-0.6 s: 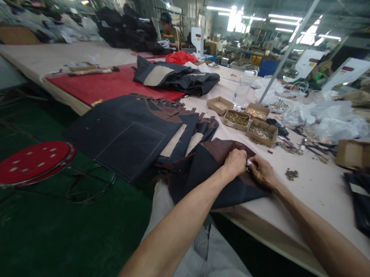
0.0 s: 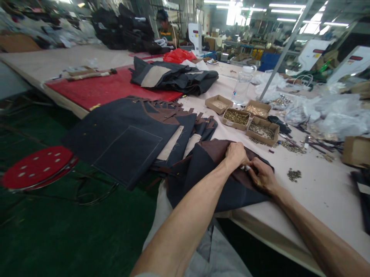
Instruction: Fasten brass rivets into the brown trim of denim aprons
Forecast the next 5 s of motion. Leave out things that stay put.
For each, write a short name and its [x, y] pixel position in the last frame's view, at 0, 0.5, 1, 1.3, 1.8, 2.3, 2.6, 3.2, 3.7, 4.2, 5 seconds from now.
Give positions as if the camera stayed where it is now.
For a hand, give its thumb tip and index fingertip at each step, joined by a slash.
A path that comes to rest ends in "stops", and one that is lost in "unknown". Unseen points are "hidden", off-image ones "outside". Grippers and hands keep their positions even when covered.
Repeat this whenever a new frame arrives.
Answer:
left hand: [245, 162]/[239, 153] [241, 162]/[238, 153] [241, 163]/[239, 154] [245, 161]/[240, 154] [243, 161]/[240, 156] [239, 161]/[240, 158] [239, 164]/[242, 161] [238, 167]/[243, 163] [236, 167]/[241, 166] [238, 169]/[242, 166] [239, 170]/[241, 169]
right hand: [250, 170]/[248, 169] [248, 172]/[245, 170] [247, 172]/[244, 171] [244, 163]/[248, 165] [243, 162]/[246, 163] [249, 171]/[247, 170] [249, 172]/[247, 167] [259, 165]/[263, 152] [258, 169]/[251, 159] [255, 172]/[249, 163] [258, 173]/[249, 162]

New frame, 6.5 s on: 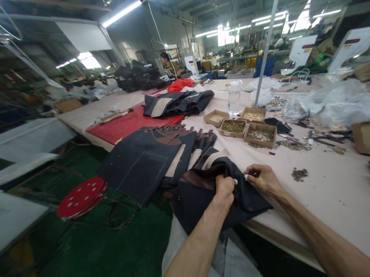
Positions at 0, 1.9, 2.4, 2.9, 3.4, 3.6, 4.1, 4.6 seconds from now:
dark denim apron with brown trim: [217, 192] [209, 191] [210, 192] [207, 192] [209, 193] [210, 193] [208, 191] [208, 186]
right hand: [248, 177]/[247, 175] [307, 143]/[309, 139] [251, 161]/[249, 161] [256, 151]/[256, 151] [294, 140]/[295, 142] [272, 132]/[272, 132] [227, 129]/[229, 126] [228, 128]/[230, 125]

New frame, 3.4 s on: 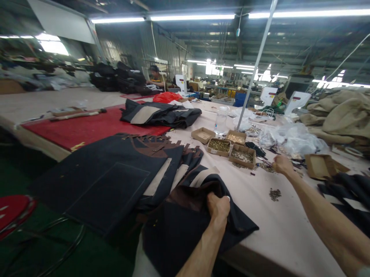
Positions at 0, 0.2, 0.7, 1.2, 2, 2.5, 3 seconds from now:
dark denim apron with brown trim: [197, 217] [198, 217] [197, 214] [197, 208] [201, 221] [204, 218] [207, 214]
right hand: [273, 164]/[274, 166] [256, 156]/[256, 155] [216, 148]/[218, 146] [218, 148]/[219, 145] [218, 150]/[220, 148] [240, 189]/[242, 190] [241, 198]/[240, 197]

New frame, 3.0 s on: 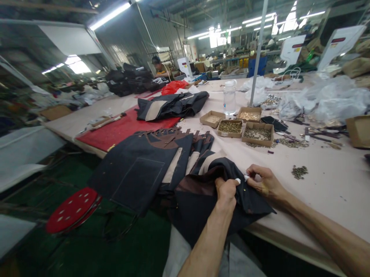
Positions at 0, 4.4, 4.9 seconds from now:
dark denim apron with brown trim: [217, 196] [229, 205] [220, 200]
right hand: [251, 179]/[250, 178] [237, 186]/[234, 187] [253, 174]/[256, 181]

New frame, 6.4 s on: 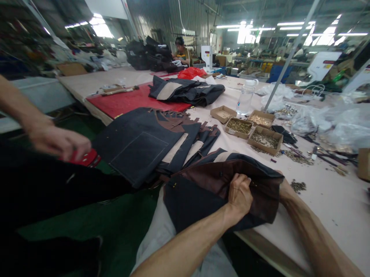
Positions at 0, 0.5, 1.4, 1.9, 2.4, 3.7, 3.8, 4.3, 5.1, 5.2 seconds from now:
dark denim apron with brown trim: [223, 192] [223, 192] [224, 185] [224, 187] [217, 182] [217, 185] [217, 186] [217, 187] [220, 185] [222, 184]
left hand: [248, 184]/[252, 185] [252, 187]/[255, 187] [245, 179]/[250, 177] [248, 175]/[246, 168] [248, 172]/[245, 164] [240, 181]/[247, 174] [240, 182]/[247, 174] [240, 182]/[247, 176] [240, 180]/[248, 175] [241, 178]/[248, 174]
right hand: [262, 181]/[262, 181] [294, 166]/[297, 161] [256, 183]/[253, 178] [256, 179]/[254, 178] [261, 178]/[258, 175] [269, 175]/[268, 170] [257, 178]/[254, 172] [252, 177]/[250, 173] [249, 178]/[253, 172] [249, 177]/[253, 172]

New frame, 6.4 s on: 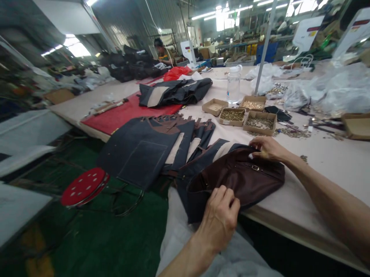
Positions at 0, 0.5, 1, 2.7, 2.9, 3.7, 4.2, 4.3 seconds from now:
dark denim apron with brown trim: [228, 178] [239, 190] [236, 185] hidden [224, 190] [220, 196] [231, 202] [237, 207]
left hand: [233, 207]/[239, 206] [224, 247]/[233, 245] [212, 216]/[193, 202] unknown
right hand: [254, 154]/[253, 146] [253, 151]/[253, 151] [253, 154]/[249, 153] unknown

